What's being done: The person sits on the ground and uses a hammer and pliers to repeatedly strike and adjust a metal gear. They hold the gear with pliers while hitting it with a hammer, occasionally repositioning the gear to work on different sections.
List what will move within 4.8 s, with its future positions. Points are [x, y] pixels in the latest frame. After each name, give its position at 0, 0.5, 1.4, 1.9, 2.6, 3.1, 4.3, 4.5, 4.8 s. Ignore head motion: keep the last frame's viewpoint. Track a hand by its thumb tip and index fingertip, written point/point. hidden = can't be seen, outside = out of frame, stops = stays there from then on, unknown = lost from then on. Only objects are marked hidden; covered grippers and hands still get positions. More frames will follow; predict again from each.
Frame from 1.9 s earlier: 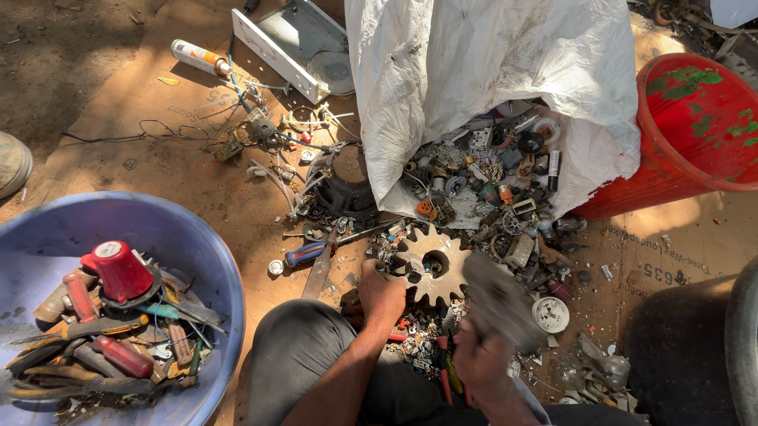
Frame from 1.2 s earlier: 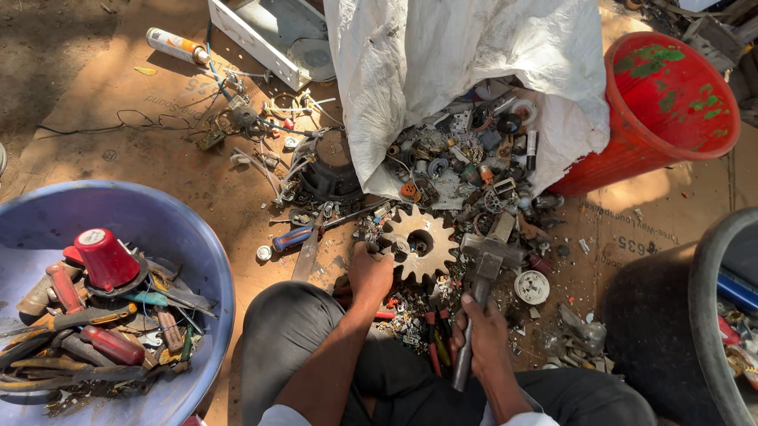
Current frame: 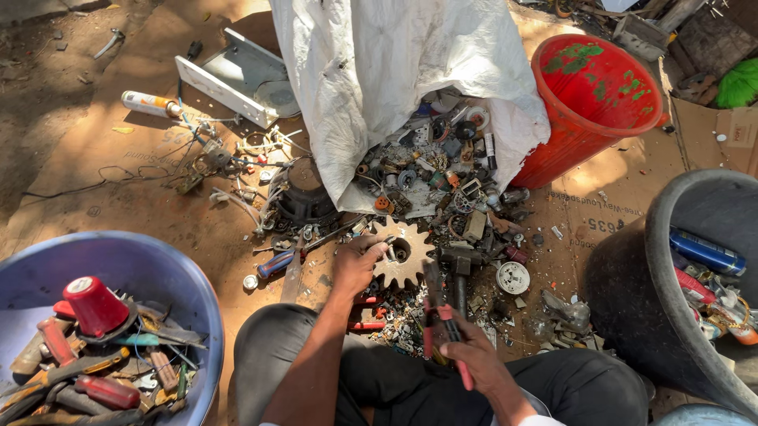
metal hammer: [459, 282] [459, 282] [459, 282] [459, 282] [459, 282] [463, 283] [427, 248] [408, 264] [478, 243]
red-handled pliers: [443, 324] [423, 324] [419, 319] [393, 304] [374, 292] [366, 284] [382, 297] stops
small metal scrap piece: [390, 241] [396, 261] [394, 268] [388, 255] [365, 242] [363, 237] hidden hidden hidden
left hand: [384, 247]/[384, 244] [392, 260]/[395, 255] [397, 264]/[401, 259] [396, 290]/[399, 311] [383, 297]/[378, 299] [372, 293]/[370, 297] [389, 310]/[384, 311] [389, 306]/[380, 307] [388, 306]/[377, 302]
right hand: [444, 348]/[434, 319] [431, 354]/[412, 324] [422, 347]/[410, 324] [386, 332]/[389, 311] [376, 346]/[374, 325] [452, 306]/[471, 295] [422, 281]/[436, 253] [417, 294]/[431, 268] [458, 285]/[459, 264]

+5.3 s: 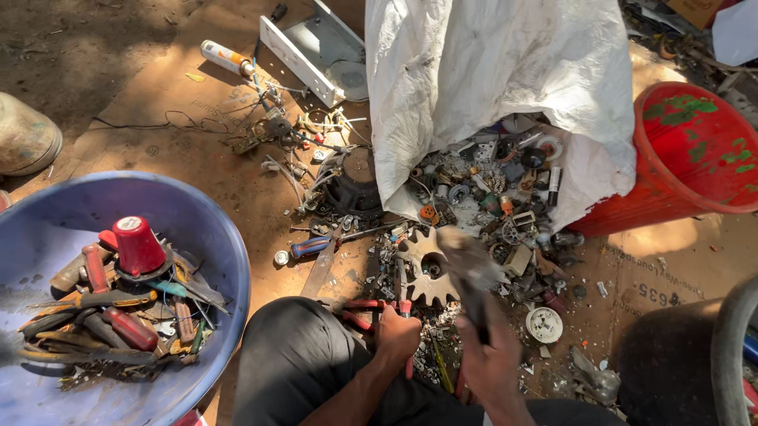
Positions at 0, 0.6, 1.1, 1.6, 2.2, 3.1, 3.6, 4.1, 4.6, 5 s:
metal hammer: [471, 280] [474, 276] [457, 300] [469, 296] stops
red-handled pliers: [405, 309] [406, 307] [418, 324] [441, 361] [442, 367] [445, 374] [462, 376] [481, 388] [459, 408] [419, 337]
small metal scrap piece: hidden hidden hidden [468, 315] [477, 325] [482, 328] [489, 336] hidden hidden hidden
left hand: [411, 318]/[398, 311] [412, 319]/[398, 308] [431, 345]/[429, 340] [452, 393]/[446, 379] [451, 396]/[444, 379] [452, 408]/[447, 392] [469, 409]/[468, 395] [488, 417]/[475, 394] outside/[456, 412] [435, 362]/[425, 353]
right hand: [466, 315]/[487, 287] [465, 310]/[461, 306] [457, 314]/[469, 302] [491, 318]/[482, 307] [500, 332]/[491, 317] [502, 337]/[496, 329] [509, 323]/[508, 323] [532, 324]/[531, 323] [595, 332]/[591, 328] [542, 315]/[521, 311]

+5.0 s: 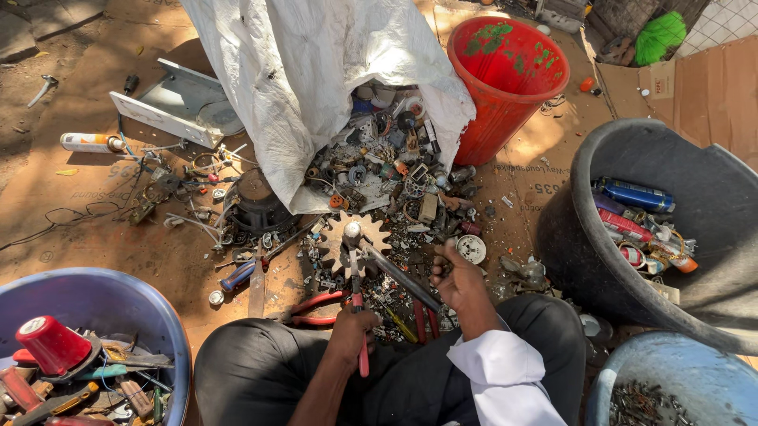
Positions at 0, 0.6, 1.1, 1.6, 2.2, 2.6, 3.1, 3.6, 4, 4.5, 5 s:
metal hammer: [374, 254] [374, 254] [367, 253] [363, 255] [356, 269] [355, 274] [359, 273] [375, 243] [365, 243] [382, 228] [362, 243]
red-handled pliers: [358, 305] [380, 312] [339, 296] [343, 295] [344, 296] [345, 296] [342, 296] [316, 281] [299, 274] stops
left hand: [379, 319]/[368, 316] [399, 333]/[390, 323] [357, 303]/[355, 308] [352, 303]/[344, 310] [354, 301]/[344, 303] [352, 307]/[340, 305] [352, 300]/[337, 297] [317, 278]/[307, 278] [306, 275]/[297, 270] [306, 276]/[297, 267] [303, 281]/[300, 275]
right hand: [451, 242]/[438, 248] [634, 376]/[629, 360] [395, 284]/[405, 258] [380, 287]/[393, 279] [377, 288]/[392, 281] [375, 292]/[388, 278] [378, 293]/[394, 286] [381, 275]/[388, 284] [372, 275]/[383, 281] [376, 266]/[383, 268] [370, 270]/[379, 271]

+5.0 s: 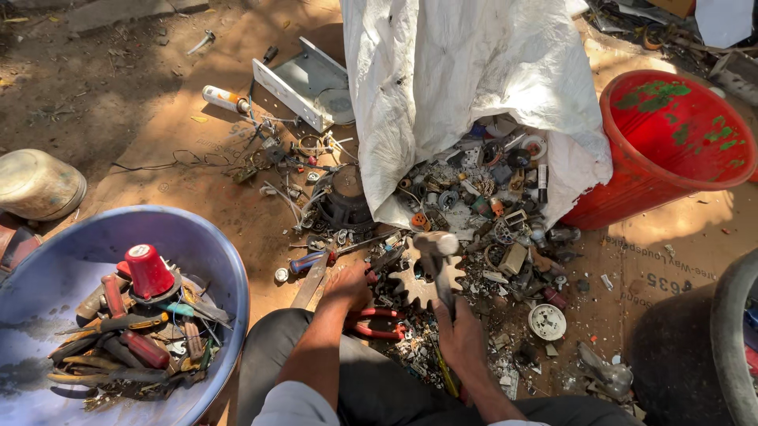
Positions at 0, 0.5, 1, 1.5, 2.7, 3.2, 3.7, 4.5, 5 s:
metal hammer: [439, 269] [449, 277] [452, 273] [452, 273] [452, 273] [450, 278] [422, 280] [448, 264] [444, 265]
red-handled pliers: [370, 275] [389, 291] [409, 322] [410, 324] [408, 320] [391, 303] [387, 303] [390, 298] [388, 305]
left hand: [367, 282]/[366, 274] [396, 313]/[395, 309] [413, 350]/[418, 338] [414, 349]/[420, 332] [413, 340]/[408, 324] [399, 318]/[391, 306] [402, 305]/[398, 305] [396, 315]/[381, 301] [395, 321]/[382, 302]
right hand: [439, 300]/[447, 302] [433, 308]/[446, 310] [441, 291]/[445, 281] [447, 288]/[455, 276] [447, 288]/[460, 270] [442, 291]/[440, 293] [430, 305]/[442, 288] [440, 295]/[458, 267] [440, 296]/[460, 271]

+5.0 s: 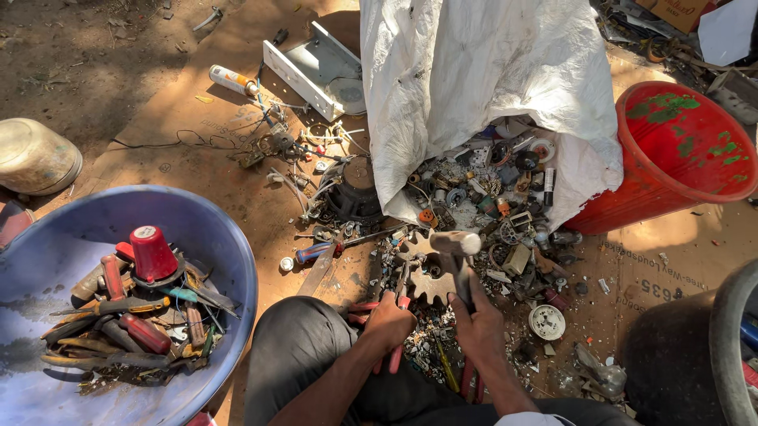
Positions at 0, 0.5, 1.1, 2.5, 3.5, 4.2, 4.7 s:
metal hammer: [458, 266] [453, 264] [450, 262] [455, 296] [451, 282] [481, 261] [498, 238]
red-handled pliers: [400, 304] [400, 299] [403, 290] [424, 316] [399, 295] [399, 300] [402, 294]
left hand: [408, 320]/[393, 301] [411, 316]/[399, 300] [404, 308]/[394, 285] [428, 339]/[434, 324] [405, 306]/[400, 293] stops
right hand: [453, 298]/[473, 273] [448, 292]/[465, 266] [448, 294]/[459, 270] [479, 296]/[467, 281] [445, 304]/[447, 302] [460, 288]/[470, 271] [478, 285]/[493, 258]

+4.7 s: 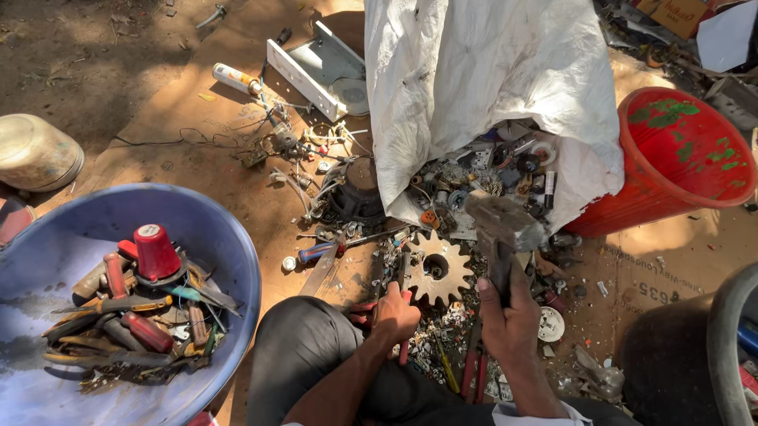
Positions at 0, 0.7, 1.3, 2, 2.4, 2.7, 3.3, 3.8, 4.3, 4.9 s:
metal hammer: [502, 244] [440, 266] [451, 276] [450, 290] [447, 295] [447, 295] [447, 295] [450, 288] [460, 264] [458, 240]
red-handled pliers: [404, 298] [399, 300] [396, 311] [400, 315] [415, 327] [413, 331] [414, 325] [396, 311] [400, 305] [407, 304]
left hand: [407, 314]/[397, 296] [405, 312]/[391, 291] [404, 291]/[405, 294] [412, 298]/[409, 305] [430, 329]/[434, 325] [422, 338]/[428, 331] [419, 330]/[424, 323] [407, 316]/[406, 314] [407, 308]/[397, 304] [415, 310]/[400, 304]
right hand: [482, 290]/[496, 264] [446, 293]/[459, 274] [449, 306]/[465, 286] [441, 310]/[447, 307] [449, 286]/[450, 274] [452, 285]/[448, 277] [452, 284]/[449, 273] [447, 294]/[460, 283] [453, 303]/[473, 276] [461, 283]/[476, 248]

